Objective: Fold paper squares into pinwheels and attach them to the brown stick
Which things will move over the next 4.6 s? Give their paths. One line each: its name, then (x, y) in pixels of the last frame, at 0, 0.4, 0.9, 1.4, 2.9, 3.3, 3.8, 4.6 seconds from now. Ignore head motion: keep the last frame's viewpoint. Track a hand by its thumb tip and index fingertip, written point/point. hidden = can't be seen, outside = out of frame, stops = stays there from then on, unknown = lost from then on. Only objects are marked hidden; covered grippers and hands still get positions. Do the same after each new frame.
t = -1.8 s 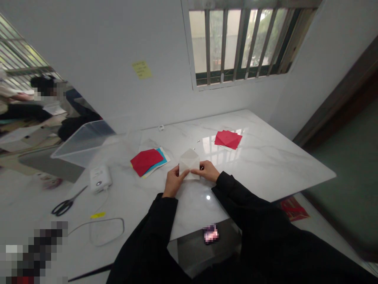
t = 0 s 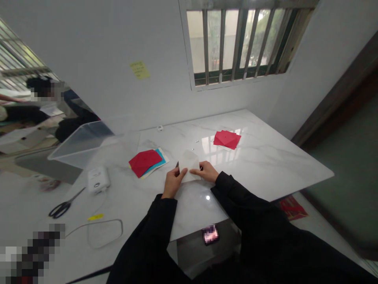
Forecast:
cream paper square: (189, 166) (191, 164) (192, 163) (194, 158) (199, 156) (199, 156) (199, 156) (197, 158)
left hand: (188, 169)/(189, 169) (190, 170)/(187, 173) (188, 168)/(187, 175) (191, 170)/(188, 174) (192, 165)/(193, 168) (183, 165)/(184, 166) (195, 166)/(195, 168) (194, 165)/(194, 163)
right hand: (191, 171)/(192, 172) (194, 163)/(193, 164) (195, 162)/(195, 162) (195, 162)/(194, 163) (197, 158)/(200, 163) (197, 158)/(200, 163) (197, 158)/(200, 162) (195, 161)/(197, 163)

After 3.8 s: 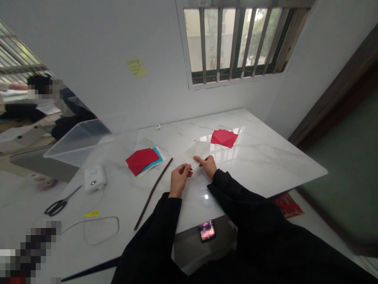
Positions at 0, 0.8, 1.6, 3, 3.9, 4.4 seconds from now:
cream paper square: (196, 155) (193, 156) (192, 158) (188, 162) stops

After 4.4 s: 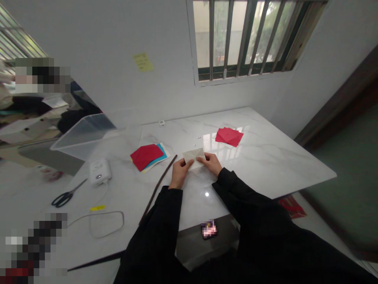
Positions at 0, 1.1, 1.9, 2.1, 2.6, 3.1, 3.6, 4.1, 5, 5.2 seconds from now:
left hand: (194, 161)/(193, 158) (194, 160)/(194, 158) (194, 160)/(194, 158) (194, 160)/(194, 158) (196, 160)/(194, 159) (197, 162)/(197, 162) (198, 164)/(197, 163) (197, 163)/(197, 162) (188, 158)/(188, 155) (187, 157)/(187, 155)
right hand: (197, 158)/(196, 157) (197, 158)/(196, 159) (197, 159)/(196, 160) (196, 159)/(196, 160) (196, 160)/(195, 160) (201, 153)/(197, 156) (203, 151)/(197, 155) (202, 153)/(200, 160) (197, 157)/(198, 166) (196, 158)/(195, 167)

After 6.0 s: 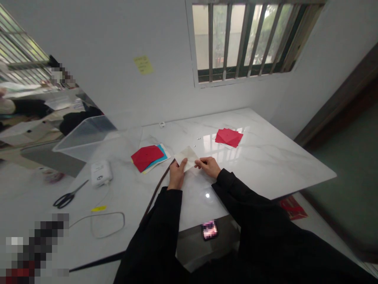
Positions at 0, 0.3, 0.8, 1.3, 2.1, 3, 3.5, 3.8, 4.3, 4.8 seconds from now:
right hand: (195, 161)/(195, 167) (197, 156)/(196, 161) (198, 151)/(198, 147) (197, 145)/(197, 145) (204, 153)/(204, 152) (193, 164)/(193, 163) (194, 163)/(194, 163) (193, 163)/(194, 163) (193, 163)/(198, 146) (193, 162)/(194, 159)

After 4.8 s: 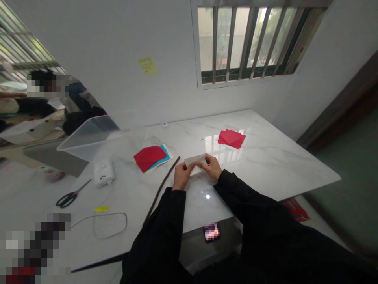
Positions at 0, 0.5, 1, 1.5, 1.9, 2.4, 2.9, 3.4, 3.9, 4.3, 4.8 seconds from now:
cream paper square: (196, 163) (196, 163) (196, 163) (200, 160) (203, 160) (201, 164) (202, 165) stops
long brown stick: (159, 189) (159, 189) (159, 189) (159, 189) (174, 163) (174, 195) (180, 191) (180, 194) stops
left hand: (196, 163)/(196, 163) (196, 163)/(196, 163) (197, 163)/(196, 162) (194, 162)/(194, 159) (178, 163)/(177, 159) (190, 164)/(189, 156) (193, 168)/(194, 161) (194, 172)/(197, 164) stops
right hand: (196, 163)/(197, 159) (196, 163)/(197, 161) (197, 162)/(197, 159) (200, 162)/(199, 158) (204, 160)/(203, 157) (201, 163)/(202, 162) (201, 164)/(201, 163) stops

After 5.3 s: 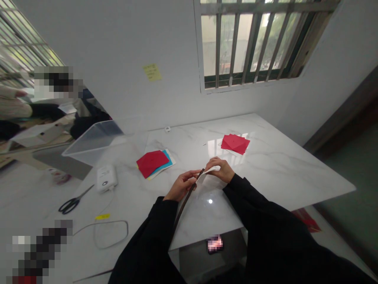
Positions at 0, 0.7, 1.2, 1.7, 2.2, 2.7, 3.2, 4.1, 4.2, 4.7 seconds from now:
cream paper square: (207, 174) (204, 169) (209, 161) (199, 154) (199, 155) stops
left hand: (198, 180)/(201, 172) (198, 179)/(201, 170) (199, 179)/(200, 170) (194, 174)/(193, 166) stops
right hand: (204, 173)/(205, 172) (206, 170)/(204, 163) (211, 161)/(210, 155) (208, 164)/(210, 170) (211, 160)/(211, 159) (212, 158)/(212, 162) (209, 162)/(211, 172) (213, 159)/(212, 160) (213, 159)/(212, 159) (212, 160)/(213, 171)

